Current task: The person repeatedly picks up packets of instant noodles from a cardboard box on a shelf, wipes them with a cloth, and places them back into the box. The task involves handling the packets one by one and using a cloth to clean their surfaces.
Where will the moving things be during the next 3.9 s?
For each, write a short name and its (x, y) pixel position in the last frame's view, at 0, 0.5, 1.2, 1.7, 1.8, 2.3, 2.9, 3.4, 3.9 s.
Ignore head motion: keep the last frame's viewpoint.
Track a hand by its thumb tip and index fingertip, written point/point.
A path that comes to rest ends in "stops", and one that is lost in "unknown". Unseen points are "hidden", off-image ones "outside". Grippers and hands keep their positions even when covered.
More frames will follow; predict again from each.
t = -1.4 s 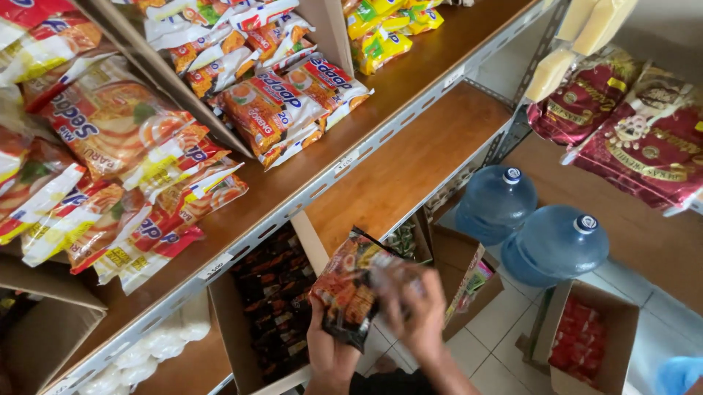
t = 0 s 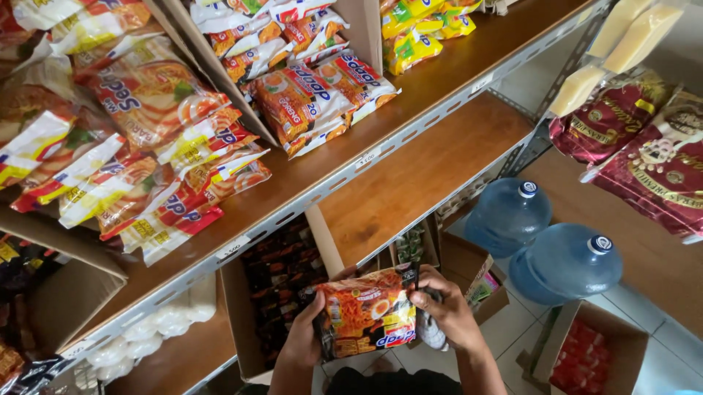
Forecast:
black and orange instant noodle packet: (368, 313) (358, 268) (376, 302) (369, 289) (368, 291) (368, 290) (338, 306) (347, 301) (331, 317)
grey checked cloth: (432, 327) (424, 315) (401, 288) (421, 268) (408, 280) (417, 298) (372, 338) (360, 315) (369, 290)
left hand: (323, 286)/(352, 279) (332, 299)/(338, 264) (353, 315)/(369, 289) (346, 307)/(358, 281) (341, 305)/(354, 280) (322, 305)/(342, 278) (305, 297)/(346, 285) (318, 310)/(350, 297) (294, 313)/(334, 291)
right hand: (412, 296)/(412, 296) (378, 309)/(380, 303) (387, 291)/(387, 280) (403, 276)/(405, 261) (404, 279)/(409, 265) (423, 282)/(429, 257) (360, 350)/(357, 319) (348, 317)/(348, 301) (358, 294)/(362, 281)

